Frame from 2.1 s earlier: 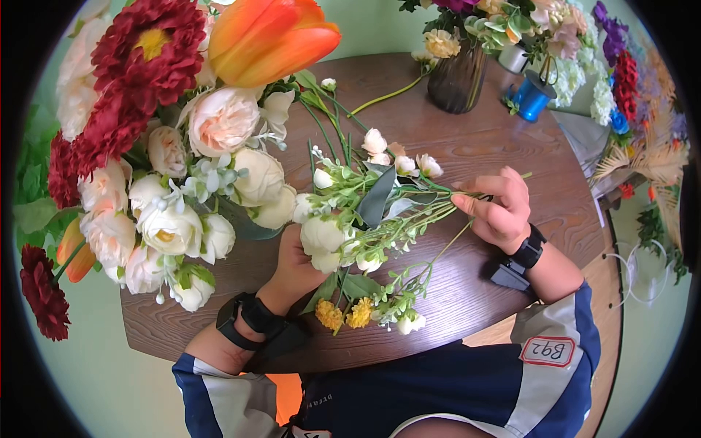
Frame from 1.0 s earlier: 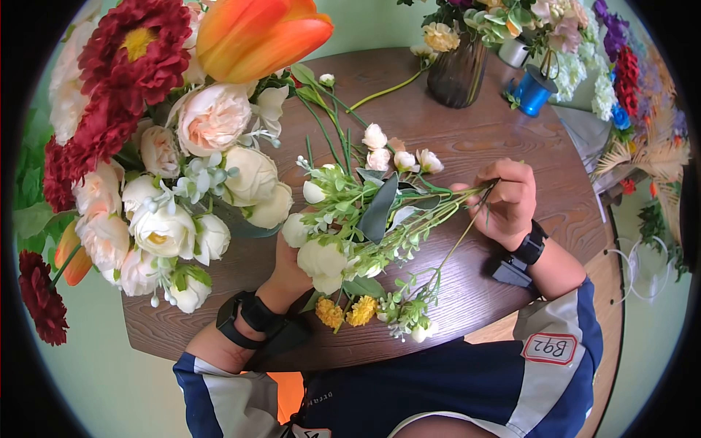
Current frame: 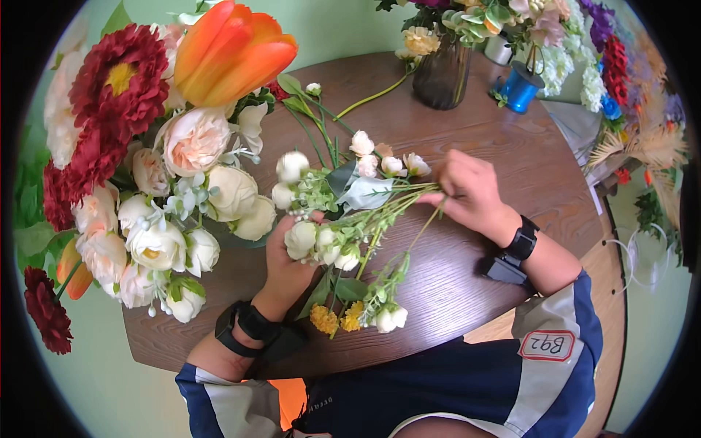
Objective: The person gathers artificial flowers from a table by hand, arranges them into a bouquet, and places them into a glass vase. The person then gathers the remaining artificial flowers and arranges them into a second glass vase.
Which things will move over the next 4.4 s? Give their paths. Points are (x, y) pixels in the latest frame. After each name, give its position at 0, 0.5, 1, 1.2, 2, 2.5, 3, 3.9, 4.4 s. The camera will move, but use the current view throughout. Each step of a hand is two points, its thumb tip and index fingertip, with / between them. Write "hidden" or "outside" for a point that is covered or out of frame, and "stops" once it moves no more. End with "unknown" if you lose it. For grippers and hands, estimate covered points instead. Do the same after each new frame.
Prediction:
small green leaf sprig: (498, 97) (498, 97) (501, 99) (500, 99) (363, 202) (344, 275) (340, 276) (351, 273) (351, 279)
right hand: (424, 204)/(459, 190) (510, 111)/(513, 105) (508, 108)/(514, 104) (508, 105)/(513, 105) (428, 182)/(427, 183) (389, 271)/(381, 261) (390, 273)/(380, 266) (387, 278)/(377, 270) (386, 273)/(375, 275)

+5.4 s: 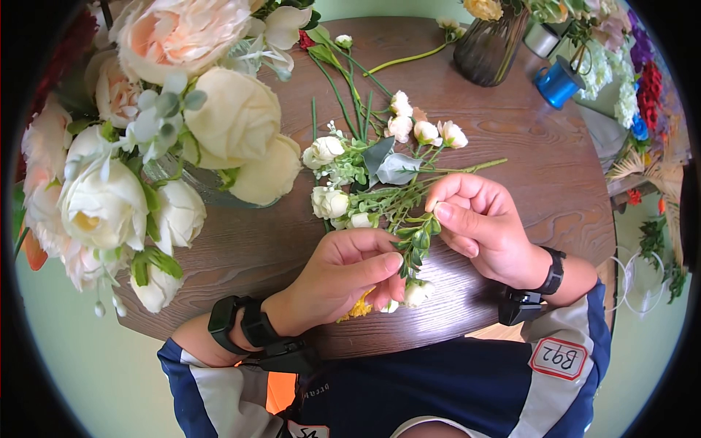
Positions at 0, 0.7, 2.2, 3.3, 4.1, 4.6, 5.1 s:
white flower bunch with greenery: (380, 192) (380, 192) (454, 62) (464, 76) (419, 147) (485, 140) (481, 132)
small green leaf sprig: (416, 241) hidden (546, 119) stops
large glass vase with mixed bouquet: (159, 115) (159, 115) (159, 115) (158, 109) (105, 106) stops
left hand: (392, 254)/(403, 260) (343, 194)/(355, 210) (346, 189)/(353, 173) (247, 188)/(192, 155) (154, 132)/(125, 125) (196, 175)/(183, 162) (253, 36)/(243, 31)
right hand: (444, 208)/(428, 205) (549, 89)/(552, 91) (482, 125)/(497, 111) (516, 116)/(515, 102) (486, 141)/(476, 134) (529, 133)/(529, 133) (525, 133)/(526, 134)

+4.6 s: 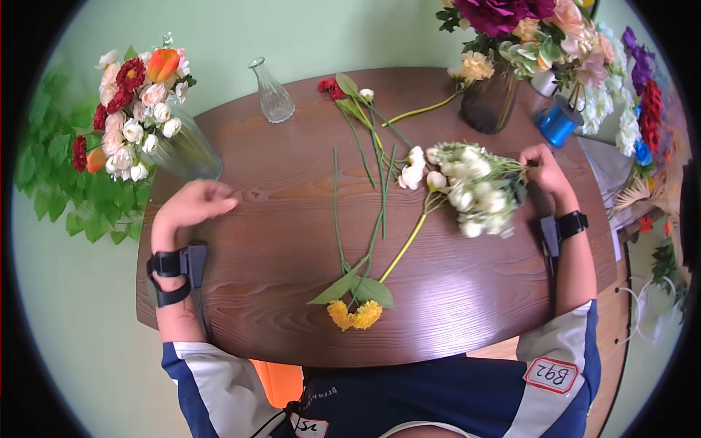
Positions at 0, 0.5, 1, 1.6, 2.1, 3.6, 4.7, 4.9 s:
white flower bunch with greenery: (480, 186) (478, 179) (461, 176) (481, 23) (313, 68) (243, 77) (205, 131) (216, 137)
small clear ribbed glass vase: (274, 96) (281, 97) (346, 180) (370, 208) (349, 202) (304, 232) (315, 235) (314, 234)
pale pink flower stem: (422, 219) (422, 219) (422, 219) (422, 219) (422, 219) (480, 187) (173, 110) (175, 98)
left hand: (230, 203)/(217, 190) (284, 85)/(275, 78) (358, 185)/(346, 156) (380, 217)/(364, 183) (361, 201)/(345, 176) (310, 165)/(305, 159) (282, 185)/(313, 174) (284, 184)/(314, 180)
right hand: (525, 175)/(525, 176) (523, 175)/(523, 177) (530, 169)/(528, 150) (407, 65)/(380, 42) (356, 180)/(343, 126) (478, 167)/(480, 172) (184, 43)/(213, 27) (191, 47)/(218, 31)

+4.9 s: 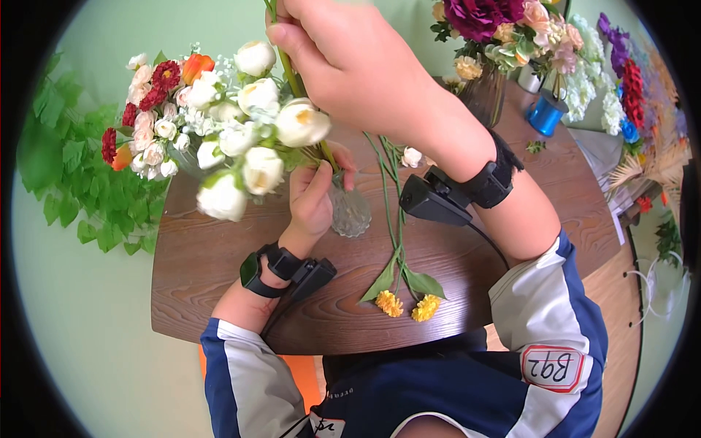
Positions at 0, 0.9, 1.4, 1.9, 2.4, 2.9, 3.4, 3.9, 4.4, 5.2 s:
white flower bunch with greenery: (261, 126) (258, 116) (271, 115) (280, 130) (279, 123) (289, 115) (284, 106) (285, 112) (305, 131) (299, 134)
pale pink flower stem: (287, 60) (321, 89) (329, 95) (342, 109) (342, 77) (353, 63) hidden hidden hidden hidden
pale pink flower on curved stem: (423, 114) (423, 114) (423, 114) (420, 116) (395, 72) (419, 59) (187, 106) (121, 218) (231, 89) (243, 127)
left hand: (322, 164)/(346, 163) (320, 155)/(347, 163) (331, 153)/(351, 167) (353, 163)/(356, 170) (347, 168)/(353, 164) (321, 166)/(350, 156) (326, 161)/(353, 160) (328, 161)/(350, 157) (336, 175)/(346, 154) (353, 169)/(346, 169)
right hand: (282, 35)/(297, 29) (327, 114)/(333, 112) (391, 108)/(388, 101) (425, 121)/(430, 116) (412, 87)/(413, 92) (433, 69)/(402, 77) (323, 53)/(317, 73) (327, 110)/(320, 112) (341, 132)/(333, 121) (426, 203)/(414, 199)

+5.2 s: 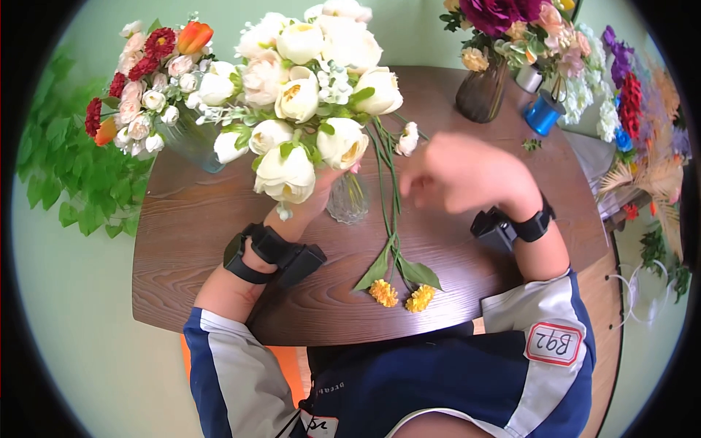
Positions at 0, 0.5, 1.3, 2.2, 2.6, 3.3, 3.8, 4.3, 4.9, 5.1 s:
white flower bunch with greenery: (301, 109) (290, 115) (268, 117) (279, 115) (283, 114) (333, 107) (307, 105) (305, 115) (278, 118) (272, 107)
pale pink flower on curved stem: (265, 77) (260, 79) (247, 77) (248, 80) (249, 80) (308, 74) (263, 77) (258, 96) (242, 103) hidden
pale pink flower stem: (403, 138) (403, 138) (403, 138) (418, 192) (396, 170) (537, 39) (387, 8) (401, 70) (369, 68) (397, 82)
white bud stem with leaf: (376, 113) (376, 113) (376, 113) (411, 130) (438, 105) (449, 110) (461, 117) stops
right hand: (430, 190)/(416, 186) (413, 196)/(396, 184) (441, 147)/(426, 140) (418, 165)/(414, 164) (433, 146)/(426, 141) (517, 43)/(494, 42) (379, 34)/(374, 36) (368, 132)/(364, 126) (356, 133)/(360, 133) (365, 145)/(364, 134)

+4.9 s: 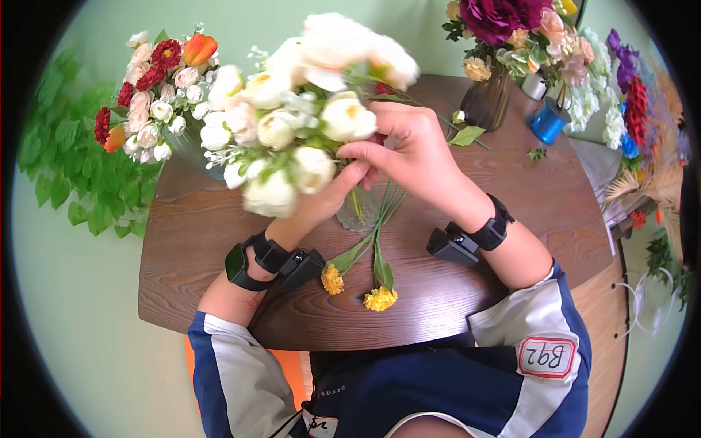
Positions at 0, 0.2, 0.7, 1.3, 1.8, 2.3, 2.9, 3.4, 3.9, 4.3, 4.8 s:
white flower bunch with greenery: (279, 131) (274, 121) (263, 109) (266, 108) (266, 107) (268, 107) (290, 111) (307, 111) (272, 110) (290, 114) (297, 112)
small clear ribbed glass vase: (357, 208) (347, 207) (336, 197) (334, 197) (334, 197) (336, 197) (343, 193) stops
pale pink flower on curved stem: (243, 120) hidden hidden hidden hidden hidden (250, 90) (269, 92) (237, 99) (251, 101) (260, 101)
pale pink flower stem: (367, 82) (395, 96) (370, 74) (373, 73) (376, 72) (377, 75) (392, 53) (406, 47) (379, 45) (355, 43) (367, 41)
white bud stem with leaf: (457, 131) (457, 131) (430, 156) (448, 121) (399, 132) (397, 177) (573, 99) (476, 24) (318, 44) (388, 109) (385, 81)
left hand: (368, 160)/(373, 162) (358, 161)/(356, 159) (355, 159)/(343, 160) (355, 160)/(343, 161) (355, 160)/(343, 160) (355, 160)/(345, 159) (359, 161)/(352, 158) (356, 160)/(359, 153) (336, 134)/(354, 146) (341, 139)/(362, 133) (346, 142)/(359, 145)
right hand: (353, 148)/(357, 148) (362, 160)/(362, 149) (392, 224)/(384, 220) (464, 112)/(457, 112) (500, 83)/(498, 71) (423, 183)/(416, 169) (552, 96)/(545, 82) (431, 42)/(424, 35) (318, 71)/(325, 72) (349, 136)/(356, 137) (361, 115)/(355, 110)

